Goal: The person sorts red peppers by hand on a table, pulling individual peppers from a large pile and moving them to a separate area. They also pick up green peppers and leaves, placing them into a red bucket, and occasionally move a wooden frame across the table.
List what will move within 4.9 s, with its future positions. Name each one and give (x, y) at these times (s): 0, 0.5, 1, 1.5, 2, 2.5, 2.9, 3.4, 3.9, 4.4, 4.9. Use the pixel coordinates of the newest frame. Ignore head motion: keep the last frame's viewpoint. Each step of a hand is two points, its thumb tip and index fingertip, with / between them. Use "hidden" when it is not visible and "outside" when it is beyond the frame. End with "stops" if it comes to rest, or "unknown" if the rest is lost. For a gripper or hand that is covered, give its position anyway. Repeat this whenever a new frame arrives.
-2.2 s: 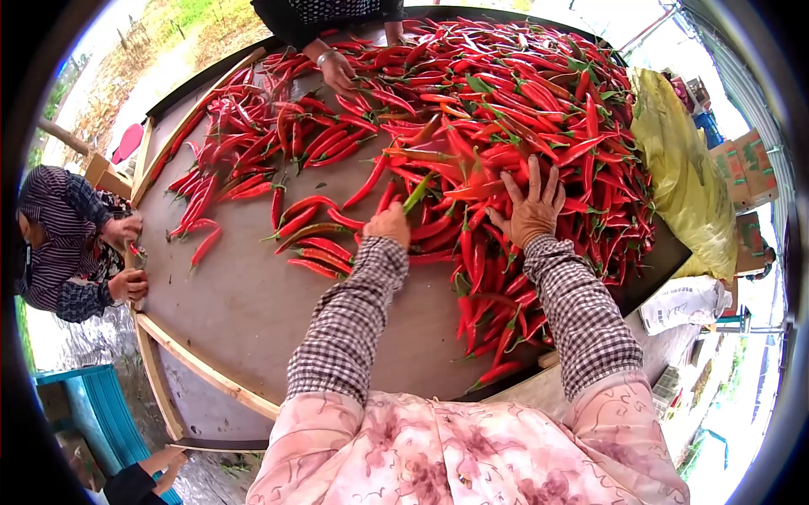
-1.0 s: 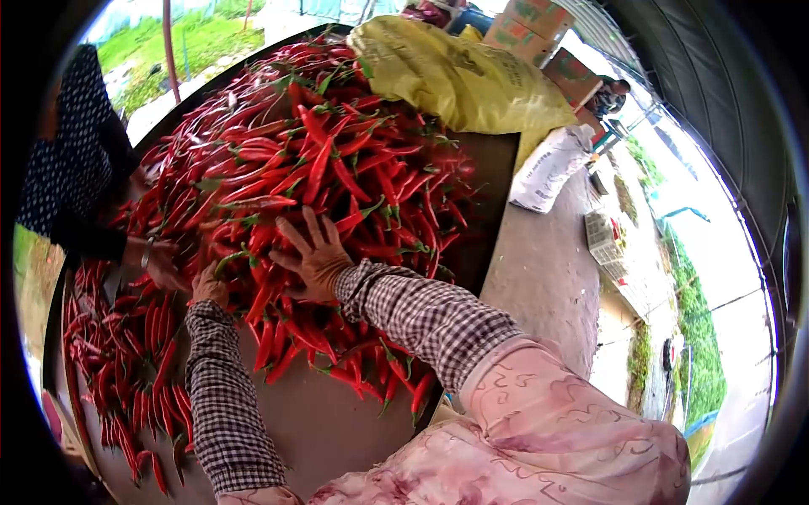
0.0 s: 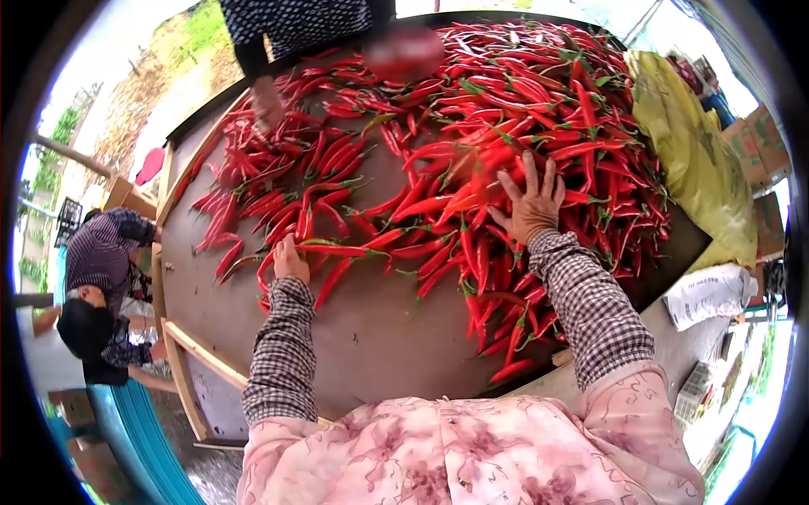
curved green pepper: (378, 209) (324, 234) (398, 265) (340, 286) (425, 334) (431, 335) (362, 246) (410, 208) (387, 317) (388, 333) (391, 331)
left hand: (301, 247)/(293, 235) (302, 235)/(307, 232) (374, 253)/(388, 232) (307, 285)/(312, 274) (406, 320)/(415, 302) (412, 314)/(433, 295) (338, 247)/(340, 229) (382, 207)/(380, 189) (371, 309)/(367, 298) (371, 319)/(372, 309) (375, 319)/(373, 308)
right hand: (493, 209)/(501, 173) (493, 213)/(503, 176) (494, 211)/(503, 174) (494, 210)/(500, 172) (493, 209)/(499, 173) (492, 209)/(499, 172) (492, 209)/(499, 172) (492, 210)/(497, 173) (465, 238)/(465, 216) (434, 251)/(426, 232) (430, 245)/(429, 201)

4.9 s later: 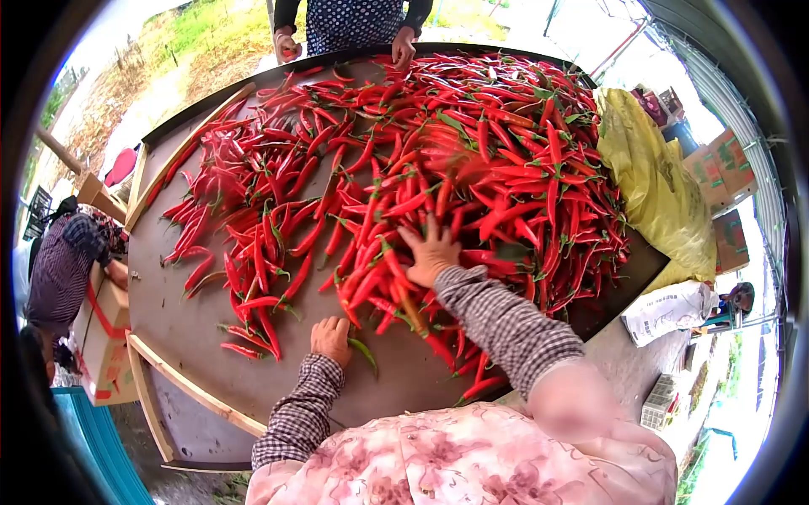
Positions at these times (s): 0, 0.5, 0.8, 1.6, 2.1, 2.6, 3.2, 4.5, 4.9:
curved green pepper: (364, 351) (360, 360) (361, 358) (363, 360) (361, 358) (364, 359) (363, 356) (339, 380) (334, 388)
straight green pepper: hidden hidden hidden hidden (378, 266) (378, 266) (378, 266) (388, 386) (386, 389)
left hand: (348, 339)/(346, 328) (342, 344)/(342, 322) (342, 346)/(344, 326) (344, 342)/(344, 321) (346, 340)/(344, 320) (344, 341)/(344, 318) (346, 340)/(344, 318) (375, 365)/(389, 384) (379, 375)/(387, 386)
right hand: (404, 268)/(405, 226) (391, 211)/(380, 200) (463, 148)/(460, 137) (407, 261)/(394, 239) (431, 183)/(431, 176) (429, 168)/(437, 156) (416, 227)/(424, 230) (405, 373)/(404, 356) (499, 266)/(497, 259)

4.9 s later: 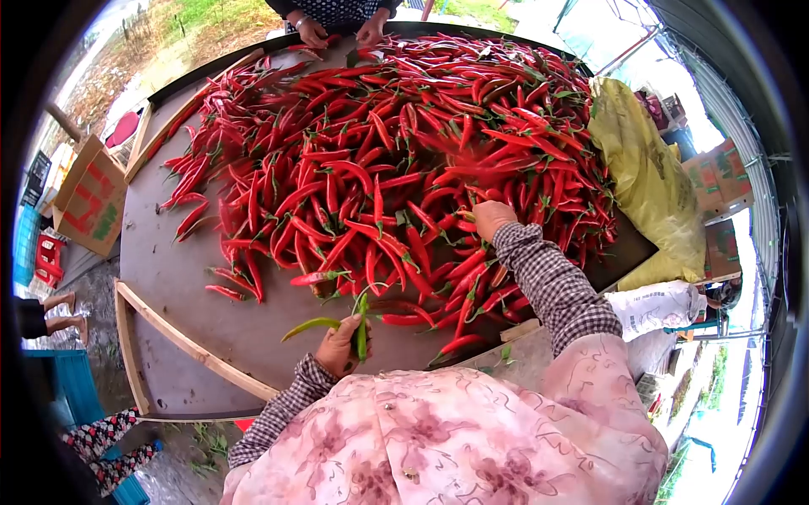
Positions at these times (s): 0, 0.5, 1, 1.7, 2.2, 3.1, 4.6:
curved green pepper: (311, 324) (300, 330) (309, 314) (339, 303) (324, 315) (238, 456) (315, 473)
straight green pepper: (363, 328) (350, 330) (360, 311) (365, 275) (343, 304) (238, 454) hidden
dark green leaf: (469, 214) (447, 211) (420, 208) (374, 271) (352, 301) (236, 459) hidden
left hand: (357, 314)/(364, 328) (344, 319)/(349, 331) (351, 295)/(363, 307) (365, 282)/(382, 278) (350, 303)/(364, 303) (236, 448)/(241, 453) (319, 463)/(317, 466)
right hand: (483, 223)/(482, 217) (404, 218)/(405, 215) (440, 208)/(435, 212) (380, 289)/(381, 277) (365, 330)/(361, 304) (312, 361)/(307, 353) (279, 460)/(275, 459)

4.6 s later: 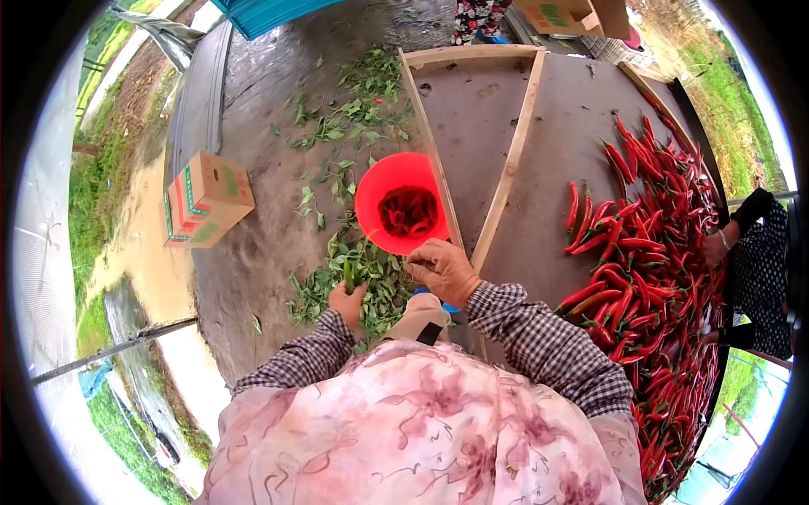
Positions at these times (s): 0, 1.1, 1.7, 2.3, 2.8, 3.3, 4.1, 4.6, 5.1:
curved green pepper: (349, 275) (285, 258) (350, 223) hidden hidden hidden hidden hidden hidden
left hand: (367, 284)/(357, 277) (289, 259)/(288, 263) (356, 234)/(355, 233) (490, 201)/(491, 178) (588, 404)/(610, 397) (619, 326)/(635, 306) (622, 215)/(648, 217) (643, 336)/(654, 328) (628, 333)/(643, 330)
right hand: (411, 270)/(410, 263) (468, 308)/(467, 302) (502, 330)/(500, 323) (564, 387)/(595, 377) (553, 385)/(591, 382) (557, 383)/(593, 382) (562, 383)/(588, 381) (564, 359)/(588, 349) (590, 454)/(596, 464)

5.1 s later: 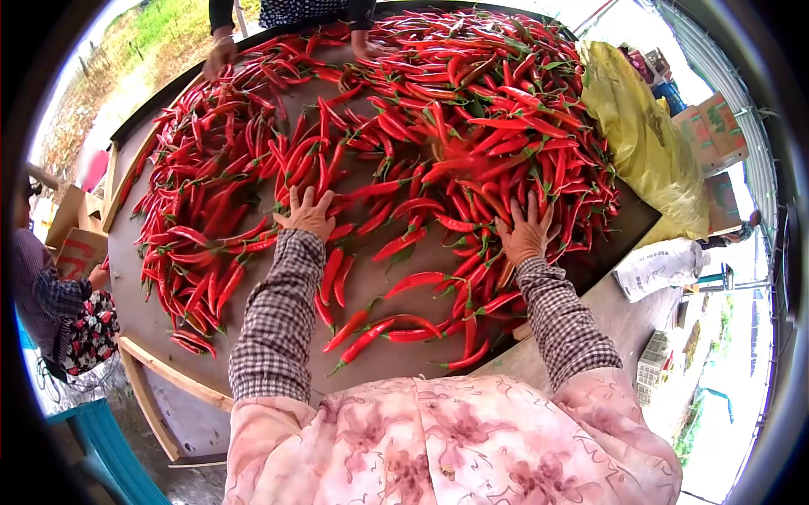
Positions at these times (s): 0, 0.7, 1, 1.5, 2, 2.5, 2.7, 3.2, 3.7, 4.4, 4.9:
small green leaf: hidden hidden hidden hidden hidden hidden hidden hidden hidden (352, 349) (336, 326)
left hand: (333, 221)/(328, 193) (273, 310)/(273, 289) (256, 322)/(245, 302) (270, 300)/(246, 279) (395, 318)/(388, 273) (300, 265)/(283, 245) (412, 321)/(419, 303) (406, 338)/(419, 318) (323, 330)/(322, 305) (398, 348)/(399, 328) (355, 331)/(357, 332)
right hand: (500, 222)/(515, 201) (504, 221)/(515, 201) (504, 220)/(514, 200) (504, 220)/(515, 200) (502, 223)/(515, 202) (502, 223)/(514, 202) (493, 224)/(507, 204) (410, 281)/(407, 266) (467, 277)/(466, 267) (374, 358)/(366, 348) (437, 217)/(438, 205)

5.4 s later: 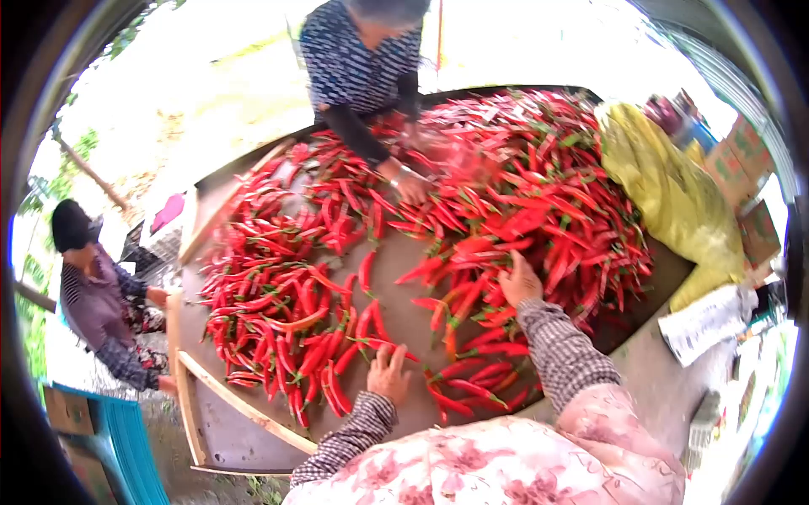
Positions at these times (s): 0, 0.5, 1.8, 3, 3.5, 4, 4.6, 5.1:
broad green leaf: hidden hidden (426, 387) (393, 375) (403, 372) (442, 406) (405, 404) (377, 391)
yellow-green pepper: hidden hidden (525, 320) hidden (510, 343) (466, 377) (411, 399) (366, 389)
left hand: (408, 373)/(401, 351) (386, 376)/(394, 361) (427, 374)/(432, 369) (367, 383)/(370, 380) (376, 380)/(382, 366) (426, 397)/(442, 392) (394, 412)/(405, 419) (368, 402)/(377, 399)
right hand: (504, 271)/(515, 249) (408, 348)/(409, 328) (474, 346)/(483, 325) (483, 347)/(481, 332) (517, 323)/(510, 320) (473, 359)/(470, 356) (539, 278)/(558, 268) (450, 304)/(466, 284)

